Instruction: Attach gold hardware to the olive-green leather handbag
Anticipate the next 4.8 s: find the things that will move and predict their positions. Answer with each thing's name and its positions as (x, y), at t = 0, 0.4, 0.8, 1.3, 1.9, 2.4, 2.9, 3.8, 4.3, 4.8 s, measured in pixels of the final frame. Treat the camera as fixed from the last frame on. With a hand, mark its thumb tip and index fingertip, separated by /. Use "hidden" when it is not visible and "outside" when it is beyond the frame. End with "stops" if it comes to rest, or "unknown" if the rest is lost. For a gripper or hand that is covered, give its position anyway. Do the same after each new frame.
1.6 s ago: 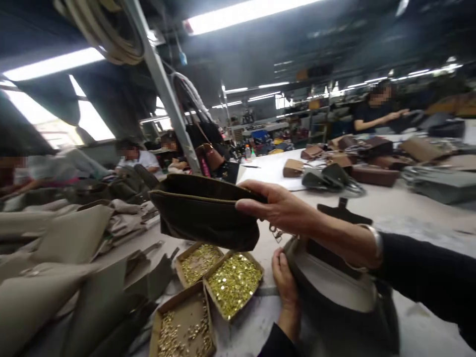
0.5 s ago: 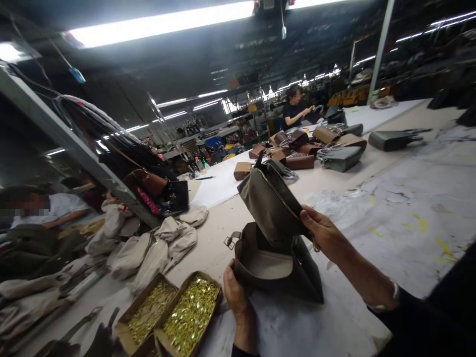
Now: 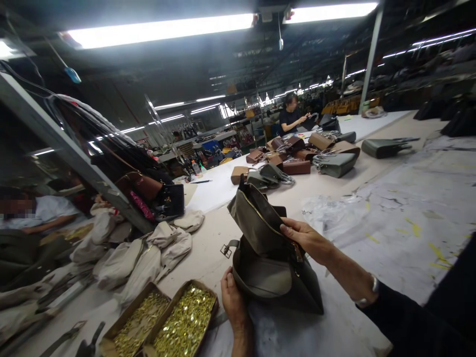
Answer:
olive-green leather handbag: (277, 278) (280, 281) (281, 288) (289, 291) (286, 305) (281, 306) (280, 306) (285, 316) (286, 322) (271, 312)
olive zippered inner pouch: (259, 220) (264, 232) (272, 248) (278, 259) (267, 282) (266, 283) (267, 289) (270, 302) (271, 308) (265, 319)
left hand: (228, 274)/(232, 268) (228, 275)/(232, 269) (223, 275)/(227, 269) (233, 259)/(236, 251) (231, 270)/(234, 263) (226, 277)/(227, 267) (225, 280)/(228, 276) (230, 297)/(232, 282) (233, 294)/(237, 285) (237, 298)/(242, 292)
right hand: (280, 226)/(269, 222) (278, 236)/(277, 242) (295, 245)/(302, 254) (299, 252)/(305, 262) (277, 270)/(279, 277) (282, 276)/(272, 280) unknown

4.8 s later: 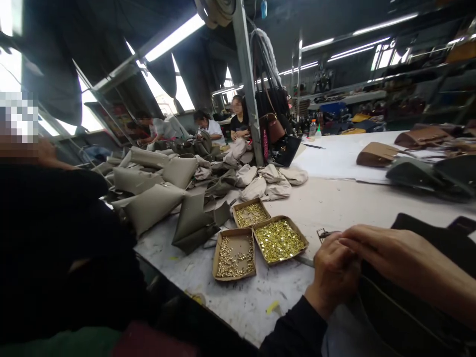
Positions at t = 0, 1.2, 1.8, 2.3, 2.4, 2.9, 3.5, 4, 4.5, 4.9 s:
olive-green leather handbag: (416, 307) hidden hidden hidden (410, 297) (430, 314) (413, 304) stops
olive zippered inner pouch: (398, 302) hidden hidden hidden hidden (415, 291) (397, 286) (397, 289) stops
small gold rivet: hidden hidden hidden (252, 196) (265, 193) (386, 237) (364, 242) (358, 246) stops
right hand: (354, 248)/(350, 250) (254, 222)/(255, 218) (252, 220)/(255, 217) (250, 198)/(251, 197) (263, 193)/(264, 193) (391, 240)/(383, 237) (374, 240)/(368, 244) (364, 245)/(362, 249) stops

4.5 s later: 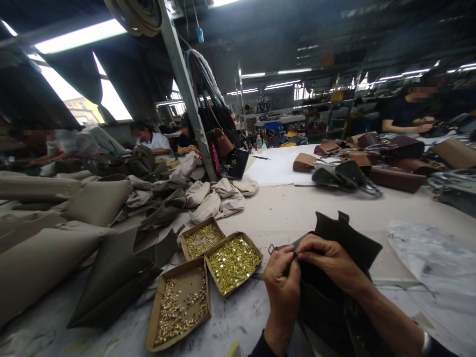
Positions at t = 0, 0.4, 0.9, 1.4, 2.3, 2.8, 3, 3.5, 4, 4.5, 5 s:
olive-green leather handbag: (338, 302) (339, 302) (342, 303) (345, 303) (364, 316) (376, 317) (374, 314) (372, 317) (369, 309) (365, 310) (365, 314)
olive zippered inner pouch: (329, 290) (330, 289) (332, 290) (335, 290) (358, 298) (373, 298) (375, 295) (366, 297) (355, 293) (349, 295) (350, 297)
left hand: (295, 260)/(302, 257) (295, 261)/(303, 256) (296, 263)/(305, 258) (295, 265)/(303, 260) (307, 268)/(302, 255) (319, 260)/(316, 248) (310, 251)/(310, 244) (306, 254)/(307, 248) (309, 254)/(307, 254) (306, 258)/(307, 255) (306, 244)/(299, 257)
right hand: (299, 254)/(300, 258) (299, 253)/(300, 256) (299, 253)/(298, 251) (303, 258)/(302, 259) (333, 249)/(332, 252) (345, 254)/(341, 255) (348, 257)/(345, 256) (343, 251)/(342, 251) (330, 249)/(326, 250) (323, 248)/(320, 249) (324, 248)/(321, 249)

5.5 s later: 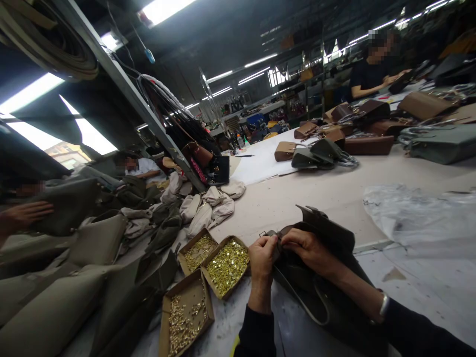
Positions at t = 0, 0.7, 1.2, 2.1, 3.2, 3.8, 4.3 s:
olive-green leather handbag: (326, 290) (320, 286) (320, 285) (319, 284) (327, 290) (329, 293) (311, 293)
olive zippered inner pouch: (311, 280) (309, 280) (309, 281) (308, 279) (311, 280) (314, 292) hidden
left hand: (277, 235)/(278, 243) (277, 240)/(279, 250) (276, 241)/(278, 253) (278, 241)/(278, 254) (275, 248)/(277, 245) (272, 254)/(274, 250) (281, 259)/(281, 257)
right hand: (285, 244)/(283, 249) (287, 246)/(280, 250) (286, 247)/(281, 250) (285, 245)/(285, 248) (290, 240)/(287, 243) (296, 259)/(290, 263) (256, 254)/(259, 256)

